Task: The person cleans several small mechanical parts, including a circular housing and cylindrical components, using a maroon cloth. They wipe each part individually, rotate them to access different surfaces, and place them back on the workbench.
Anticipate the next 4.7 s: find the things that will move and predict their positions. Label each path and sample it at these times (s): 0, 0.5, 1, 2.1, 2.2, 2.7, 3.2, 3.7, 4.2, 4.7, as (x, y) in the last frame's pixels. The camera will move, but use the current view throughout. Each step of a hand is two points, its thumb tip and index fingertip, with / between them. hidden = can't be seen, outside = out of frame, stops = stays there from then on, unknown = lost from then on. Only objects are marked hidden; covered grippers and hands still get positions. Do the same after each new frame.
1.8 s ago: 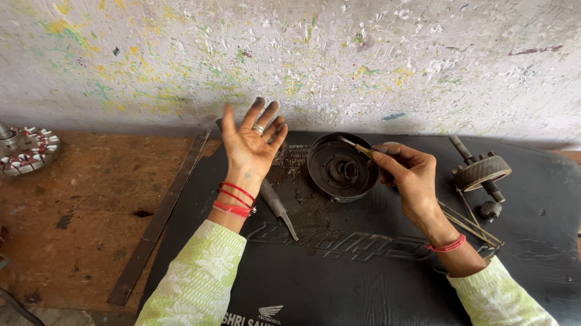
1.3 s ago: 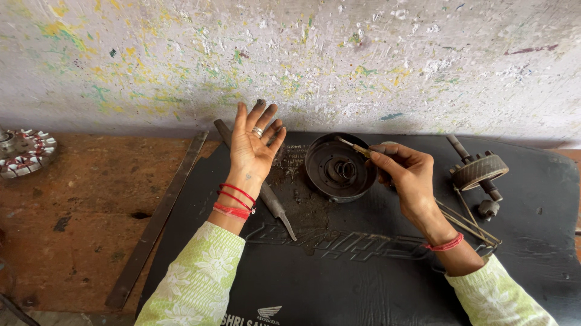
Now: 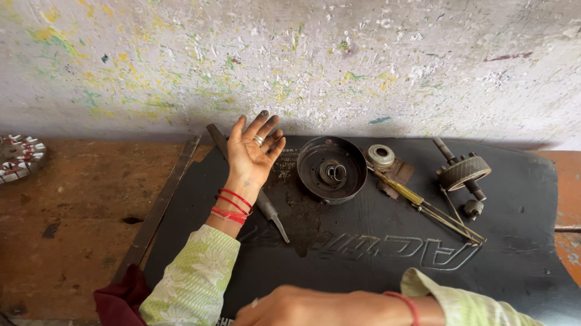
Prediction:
maroon cloth: (123, 301) (114, 287) hidden (466, 176) (461, 179) (447, 179) (482, 194) stops
left hand: (242, 118)/(267, 117) (253, 124)/(275, 121) (257, 130)/(261, 124) (321, 84)/(337, 97) (297, 79)/(316, 88) (309, 87)/(332, 95) (365, 107)/(381, 117) (376, 122)/(394, 145) (373, 122)/(390, 147) (349, 97)/(371, 116)
right hand: outside (237, 194)/(244, 194) unknown

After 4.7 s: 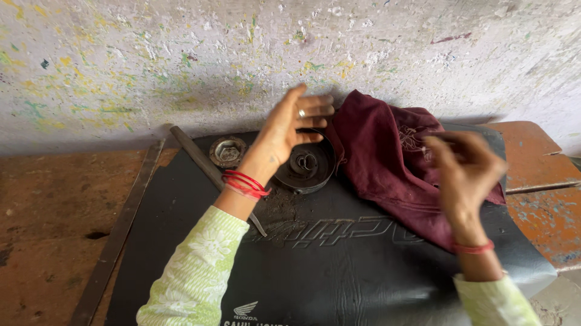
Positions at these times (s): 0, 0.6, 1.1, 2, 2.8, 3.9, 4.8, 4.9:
maroon cloth: (404, 163) (404, 163) (404, 163) (420, 162) (411, 165) (412, 172) (415, 161) (421, 166)
brownish flat washer: (304, 163) (304, 163) (304, 163) hidden hidden (300, 154) (291, 133) (293, 134)
left hand: (304, 87)/(329, 104) (256, 57)/(291, 70) (262, 60)/(293, 69) (352, 118)/(366, 131) (308, 168)/(318, 155) (296, 144)/(299, 133) (277, 120)/(284, 121) (278, 121)/(286, 123)
right hand: (435, 141)/(438, 138) (546, 143)/(541, 144) (430, 179)/(428, 169) (369, 122)/(369, 118) (417, 103)/(412, 125) (380, 124)/(383, 122) (340, 186)/(335, 132) (365, 175)/(354, 139)

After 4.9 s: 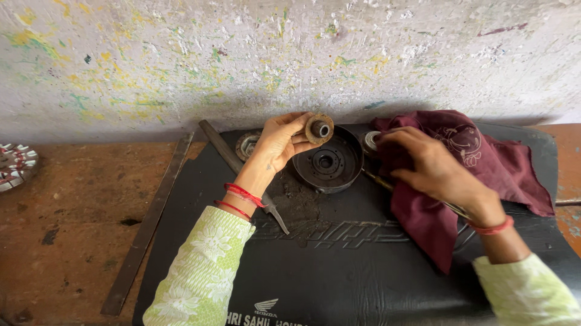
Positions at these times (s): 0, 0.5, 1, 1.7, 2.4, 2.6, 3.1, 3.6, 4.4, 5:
maroon cloth: (458, 168) (449, 187) (461, 160) stops
small cylindrical metal bushing: (322, 130) (333, 129) (349, 136) (347, 137) (352, 137) (352, 136) (338, 159) (324, 182) stops
brownish flat washer: (320, 129) (331, 130) (346, 132) (347, 134) (353, 131) (354, 130) (354, 129) (355, 128) (247, 140) (250, 143)
metal coil spring: hidden hidden hidden hidden (338, 123) (338, 124) hidden hidden (323, 156) (323, 156)
left hand: (305, 115)/(312, 117) (316, 117)/(322, 117) (337, 124)/(333, 119) (333, 125)/(333, 120) (340, 138)/(338, 119) (342, 139)/(341, 117) (342, 138)/(359, 116) (349, 139)/(345, 119) (242, 128)/(242, 123) (307, 142)/(325, 133)
right hand: (394, 175)/(385, 136) (399, 164)/(408, 128) (337, 153)/(344, 113) (349, 146)/(348, 122) (351, 142)/(354, 124) (351, 140)/(355, 123) (350, 143)/(355, 121) (355, 136)/(362, 118) (358, 130)/(353, 125) (364, 129)/(370, 115)

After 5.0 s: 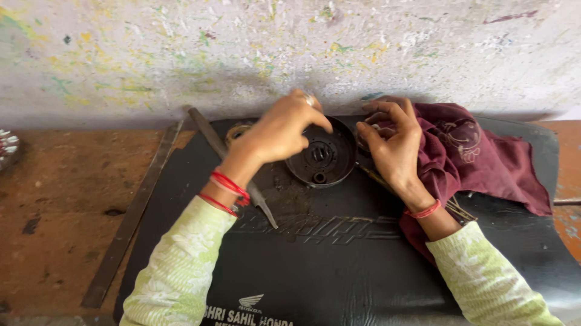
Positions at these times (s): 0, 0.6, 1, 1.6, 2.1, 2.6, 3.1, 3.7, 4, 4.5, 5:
maroon cloth: (463, 158) (463, 158) (463, 158) (463, 158) (463, 158) (463, 158) (460, 183) (479, 169) (466, 158) (469, 159) (468, 150)
small cylindrical metal bushing: (320, 178) (320, 178) (320, 178) (320, 167) (320, 156) (346, 174) (373, 192) (397, 173) (407, 176) (419, 181) hidden
metal coil spring: (320, 152) (263, 117) (244, 134) (254, 129) stops
left hand: (303, 137)/(322, 128) (267, 113)/(263, 106) (252, 122)/(234, 122) (322, 181)/(320, 170) (329, 148)/(340, 140) (357, 228)/(363, 217) (366, 197)/(376, 189) (387, 167)/(393, 165) (391, 163)/(393, 158) (409, 177)/(411, 172) (397, 164)/(401, 161)
right hand: (362, 125)/(368, 110) (369, 118)/(373, 104) (371, 115)/(373, 106) (368, 121)/(374, 105) (372, 119)/(374, 105) (380, 112)/(381, 99) (432, 156)/(443, 137) (505, 153)/(496, 147) (412, 164)/(415, 146) (436, 152)/(424, 158) (420, 166)/(424, 144)

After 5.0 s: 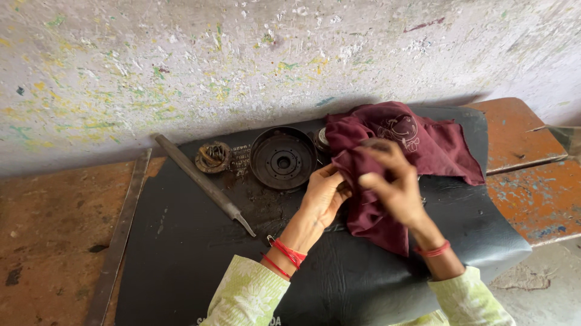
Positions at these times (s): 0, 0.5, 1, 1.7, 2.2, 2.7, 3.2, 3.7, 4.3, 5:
maroon cloth: (399, 154) (400, 151) (395, 149) (395, 155) (394, 150) (390, 151) (388, 157) (390, 157) (395, 150) (397, 149)
small cylindrical metal bushing: hidden hidden hidden (350, 168) (348, 166) (347, 164) (345, 161) (312, 144) hidden hidden
left hand: (350, 167)/(354, 163) (356, 169)/(366, 177) (346, 160)/(349, 172) (343, 160)/(347, 164) (341, 159)/(346, 162) (338, 158)/(343, 157) (341, 155)/(347, 158) (302, 142)/(320, 145) (331, 153)/(351, 157) (351, 167)/(343, 147)
right hand: (367, 170)/(368, 149) (373, 156)/(377, 159) (356, 163)/(358, 146) (382, 143)/(369, 156) (351, 159)/(356, 152) (354, 161)/(354, 150) (394, 131)/(379, 135) (371, 209)/(377, 190) (351, 164)/(348, 140) (361, 151)/(356, 138)

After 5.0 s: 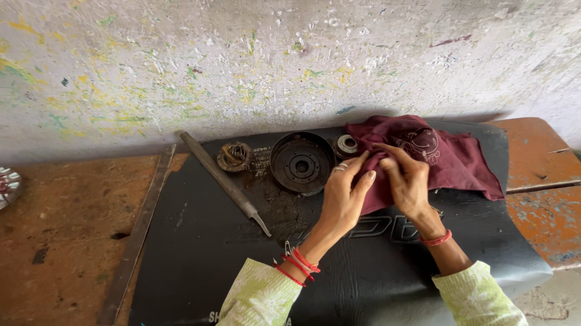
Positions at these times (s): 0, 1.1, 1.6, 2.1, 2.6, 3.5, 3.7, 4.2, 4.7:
maroon cloth: (422, 158) (416, 160) (411, 161) (411, 159) (418, 160) (417, 160) (424, 152) (404, 159) (405, 154)
black circular housing: (302, 163) (302, 163) (302, 163) (302, 163) (304, 162) (302, 123) (304, 144) (308, 142) (313, 139)
small cylindrical metal bushing: hidden (355, 168) (293, 171) (248, 187) (206, 202) stops
left hand: (375, 174)/(368, 153) (346, 161)/(356, 154) (296, 175)/(300, 158) (230, 193)/(211, 173) (282, 144)/(270, 142) (303, 131)/(298, 120) (293, 120)/(296, 119) (304, 125)/(306, 134) (316, 133)/(315, 131)
right hand: (385, 158)/(381, 145) (422, 146)/(411, 145) (427, 144)/(417, 140) (442, 139)/(419, 152) (450, 142)/(430, 153) (425, 145)/(431, 144) (463, 124)/(463, 130) (308, 167)/(301, 152) (311, 156)/(315, 149)

